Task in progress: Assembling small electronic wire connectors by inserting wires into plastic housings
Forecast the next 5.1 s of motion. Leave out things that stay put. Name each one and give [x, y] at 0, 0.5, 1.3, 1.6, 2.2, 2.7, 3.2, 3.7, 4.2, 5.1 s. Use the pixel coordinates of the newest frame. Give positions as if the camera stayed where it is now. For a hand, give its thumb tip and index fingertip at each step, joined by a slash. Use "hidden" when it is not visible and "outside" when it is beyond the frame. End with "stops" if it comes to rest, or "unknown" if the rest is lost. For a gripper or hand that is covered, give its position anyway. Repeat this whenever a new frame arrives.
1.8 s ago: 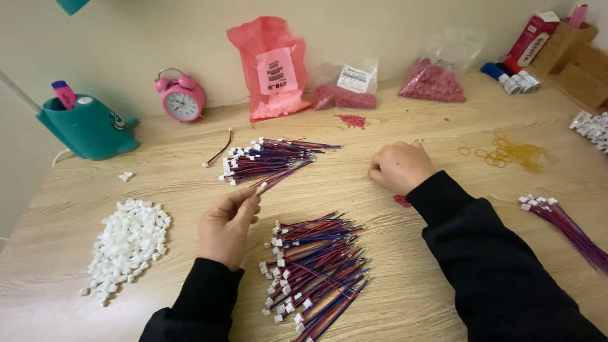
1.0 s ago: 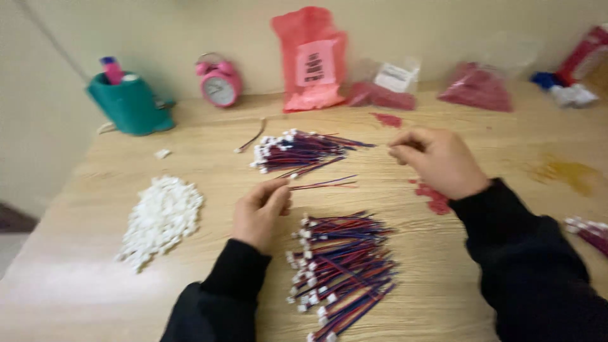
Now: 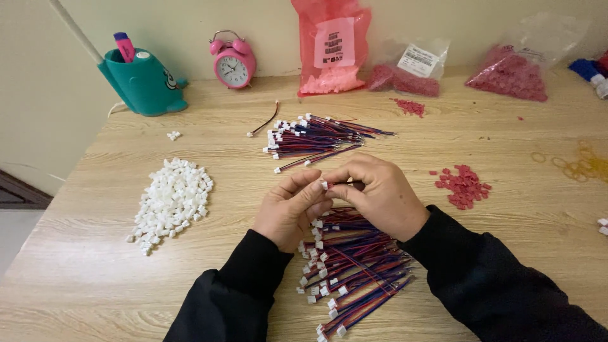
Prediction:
red and blue wire lead with white connector: [315, 158] [315, 158] [315, 158] [315, 158] [330, 156] [328, 154] [333, 176] [330, 172] [329, 196] [334, 177]
left hand: [320, 187]/[318, 177] [318, 187]/[314, 174] [326, 201]/[323, 177] [330, 202]/[328, 180] [310, 169]/[305, 155] [302, 163]/[300, 157] [306, 187]/[302, 179] [302, 184]/[299, 173] [300, 180]/[304, 176] [310, 185]/[308, 171]
right hand: [326, 185]/[321, 178] [321, 192]/[321, 184] [324, 204]/[320, 199] [326, 201]/[324, 197] [427, 142]/[425, 135] [435, 172]/[439, 169] [421, 161]/[427, 163] [421, 165]/[422, 163] [411, 164]/[412, 163] [315, 183]/[312, 176]

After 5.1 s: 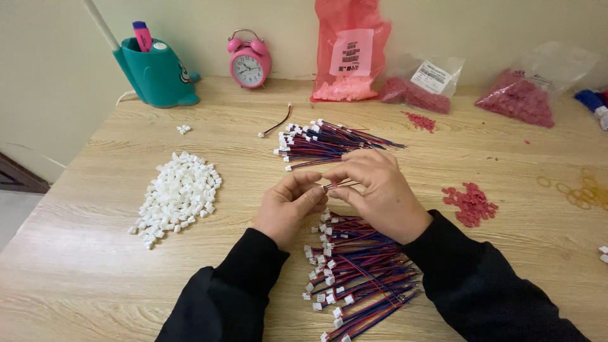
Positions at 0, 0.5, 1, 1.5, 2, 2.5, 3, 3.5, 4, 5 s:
red and blue wire lead with white connector: [348, 184] [352, 190] [351, 191] [355, 191] [353, 195] [359, 201] hidden hidden hidden hidden
red and blue wire lead with white connector: [318, 162] [318, 162] [318, 162] [318, 162] [318, 162] [318, 162] [322, 162] [320, 165] [338, 168] [363, 194]
small red plastic clip: [333, 184] [332, 193] [330, 191] [329, 192] [328, 196] hidden hidden hidden hidden hidden
small red plastic clip: hidden hidden hidden hidden hidden hidden hidden hidden [415, 152] [341, 192]
left hand: [320, 190]/[319, 176] [327, 194]/[321, 176] [324, 192]/[318, 171] [323, 191]/[317, 169] [322, 195]/[318, 170] [339, 211]/[342, 179] [291, 185]/[292, 170] [292, 174]/[290, 168] [316, 186]/[311, 176] [333, 194]/[336, 192]
right hand: [329, 189]/[327, 182] [331, 197]/[331, 190] [327, 197]/[325, 189] [327, 192]/[324, 188] [329, 193]/[324, 193] [333, 204]/[332, 202] [377, 171]/[368, 174] [441, 192]/[444, 187] [420, 158]/[415, 149] [341, 194]/[338, 187]

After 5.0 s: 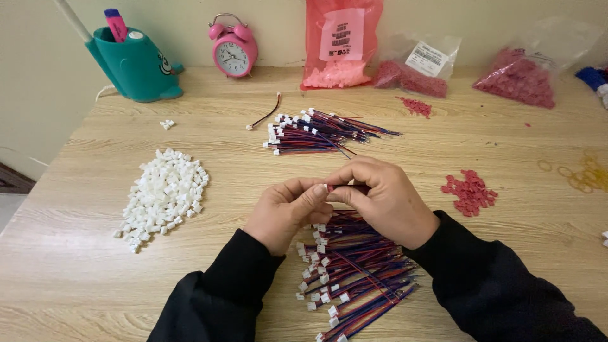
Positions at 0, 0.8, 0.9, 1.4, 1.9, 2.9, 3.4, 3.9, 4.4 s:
small red plastic clip: [331, 188] [327, 188] [327, 188] [329, 194] [330, 194] [329, 191] [334, 199] [335, 203] [329, 187]
left hand: [323, 189]/[327, 186] [321, 186]/[328, 186] [321, 187]/[328, 185] [322, 193]/[326, 190] [324, 193]/[328, 190] [323, 190]/[327, 191] [326, 197]/[331, 194] [328, 200]/[333, 199] [320, 185]/[328, 190]
right hand: [330, 190]/[327, 183] [326, 189]/[322, 181] [325, 188]/[322, 181] [329, 190]/[326, 186] [333, 190]/[331, 188] [334, 192]/[327, 187] [333, 203]/[334, 193] [330, 205]/[332, 195] [328, 187]/[326, 183]

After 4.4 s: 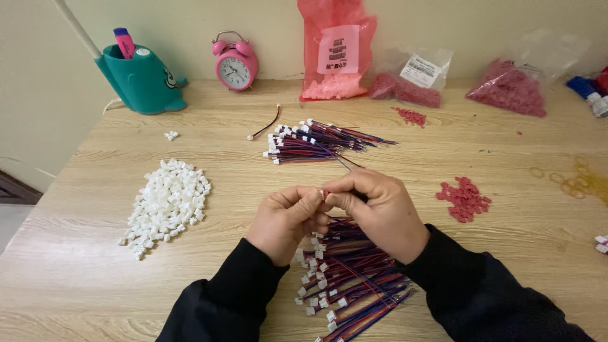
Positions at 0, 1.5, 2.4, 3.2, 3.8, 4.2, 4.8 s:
red and blue wire lead with white connector: hidden hidden [334, 196] [318, 180] [318, 188] stops
left hand: [318, 192]/[325, 198] [332, 205]/[331, 200] [300, 186]/[303, 178] [279, 176]/[283, 174] [278, 175]/[284, 174] [284, 178]/[288, 176] [285, 178]/[287, 175]
right hand: [324, 194]/[322, 190] [338, 182]/[336, 184] [352, 178]/[349, 177] [433, 200]/[436, 192] [428, 192]/[437, 188] [438, 174]/[441, 170] [432, 176]/[435, 172]

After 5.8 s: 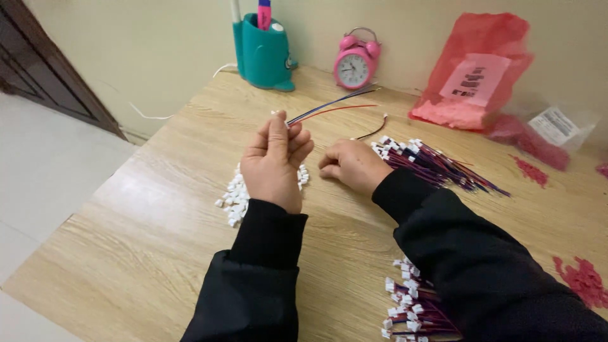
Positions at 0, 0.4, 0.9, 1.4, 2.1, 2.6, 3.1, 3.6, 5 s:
red and blue wire lead with white connector: [329, 105] [360, 123] [476, 234] [471, 235] [489, 232] [490, 242] [484, 241] [508, 241] [482, 239]
small red plastic clip: hidden hidden hidden hidden hidden [490, 223] [488, 224] [487, 223] [480, 234]
left hand: [278, 120]/[283, 115] [311, 129]/[316, 123] [468, 222]/[470, 215] [462, 228]/[463, 225] [466, 217]/[466, 215] [467, 218]/[464, 215] [467, 224]/[464, 222] [463, 216]/[463, 220] [447, 217]/[443, 225]
right hand: [319, 172]/[322, 168] [377, 184]/[380, 180] [493, 225]/[486, 214] [483, 232]/[477, 223] [507, 221]/[494, 217] [500, 228]/[496, 227] [496, 229]/[492, 227] [489, 230]/[486, 218] [485, 234]/[482, 229]

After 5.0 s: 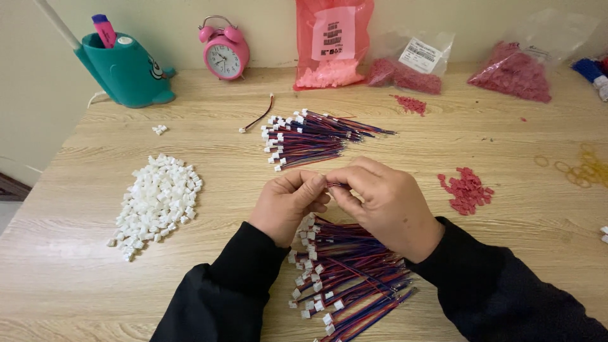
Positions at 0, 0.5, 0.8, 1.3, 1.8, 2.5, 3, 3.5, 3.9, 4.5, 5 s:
red and blue wire lead with white connector: [346, 187] [347, 186] [350, 183] [346, 188] [353, 185] [354, 186] [358, 186] [357, 186] [357, 187] [358, 190] [354, 187]

